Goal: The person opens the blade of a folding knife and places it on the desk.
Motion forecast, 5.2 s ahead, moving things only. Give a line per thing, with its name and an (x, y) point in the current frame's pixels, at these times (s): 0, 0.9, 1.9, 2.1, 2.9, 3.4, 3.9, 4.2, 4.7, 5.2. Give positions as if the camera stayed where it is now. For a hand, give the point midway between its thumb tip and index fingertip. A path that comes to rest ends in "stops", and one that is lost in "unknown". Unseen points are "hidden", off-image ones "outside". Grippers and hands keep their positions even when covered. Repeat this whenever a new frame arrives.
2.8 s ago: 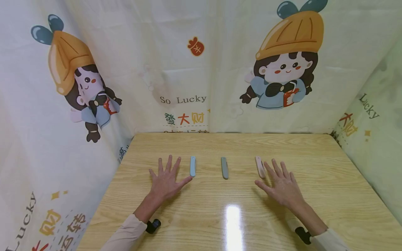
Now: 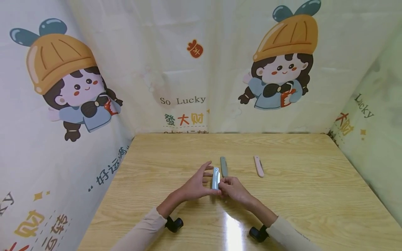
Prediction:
light blue folding knife: (216, 180) (216, 183) (211, 178) (212, 178) (212, 183) (215, 187) (220, 195) (221, 188) (212, 176) (207, 171)
left hand: (216, 177) (216, 179) (212, 177) (213, 177) (214, 184) (218, 189) (222, 205) (221, 200) (214, 185) (209, 178)
right hand: (217, 188) (220, 189) (223, 188) (223, 188) (232, 180) (234, 175) (230, 176) (229, 174) (228, 182) (227, 186)

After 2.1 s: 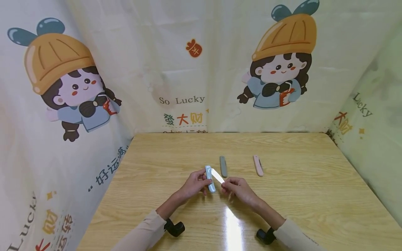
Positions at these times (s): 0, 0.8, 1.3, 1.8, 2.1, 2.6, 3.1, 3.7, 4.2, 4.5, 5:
light blue folding knife: (211, 178) (212, 183) (215, 187) (220, 195) (221, 188) (211, 175) (206, 170) (204, 163) stops
left hand: (212, 177) (213, 184) (217, 189) (221, 204) (221, 199) (213, 185) (208, 177) (206, 170) (204, 169) (204, 167) (202, 165)
right hand: (223, 187) (231, 179) (233, 174) (230, 175) (228, 174) (227, 181) (226, 185) (227, 187) (226, 189) stops

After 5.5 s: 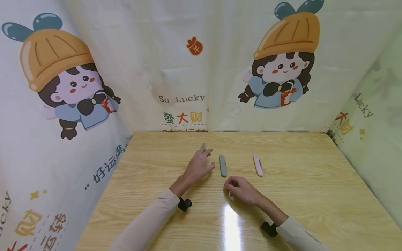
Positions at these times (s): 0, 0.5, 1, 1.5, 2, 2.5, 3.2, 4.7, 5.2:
gray-green folding knife: (223, 166) (223, 166) (222, 167) (221, 168) (224, 176) (225, 181) (225, 181) (221, 178) (220, 180)
left hand: (214, 157) (224, 164) (225, 165) (222, 168) (225, 177) (226, 182) (223, 176) (218, 174) (218, 177)
right hand: (225, 189) (223, 189) (227, 197) (227, 194) (226, 187) (227, 187) (229, 188) (232, 187) (235, 185)

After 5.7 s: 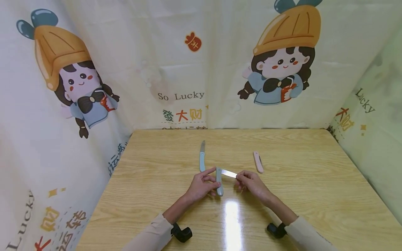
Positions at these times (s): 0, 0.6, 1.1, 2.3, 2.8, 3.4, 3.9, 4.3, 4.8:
gray-green folding knife: (220, 178) (221, 180) (225, 185) (232, 189) (227, 169) (225, 159) stops
left hand: (218, 178) (220, 180) (224, 187) (231, 193) (227, 172) (227, 161) stops
right hand: (237, 180) (239, 177) (240, 174) (238, 171) (240, 189) (241, 196) (241, 196) (241, 197) (249, 176)

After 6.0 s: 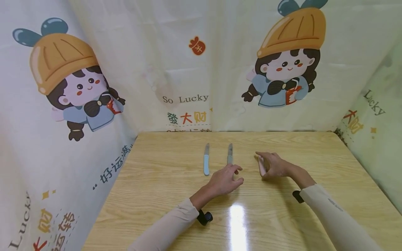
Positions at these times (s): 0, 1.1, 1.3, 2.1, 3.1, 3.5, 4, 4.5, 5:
pink folding knife: (261, 166) (251, 187) (251, 183) (244, 191) (239, 192) (237, 190) (241, 194) stops
left hand: (243, 176) (252, 191) (252, 188) (245, 181) (239, 182) (234, 180) (239, 193) (237, 191) (235, 195)
right hand: (260, 167) (250, 184) (252, 178) (247, 187) (243, 189) (244, 186) (244, 186) (245, 183) (248, 181)

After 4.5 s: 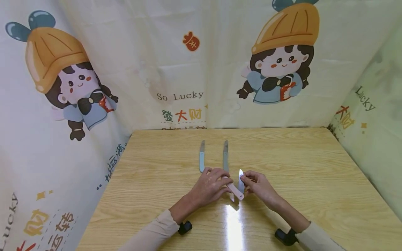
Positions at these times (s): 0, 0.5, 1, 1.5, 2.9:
pink folding knife: (237, 191) (238, 191) (238, 189) (235, 183) (239, 175)
right hand: (241, 180) (244, 178) (247, 175) (250, 175) (240, 175)

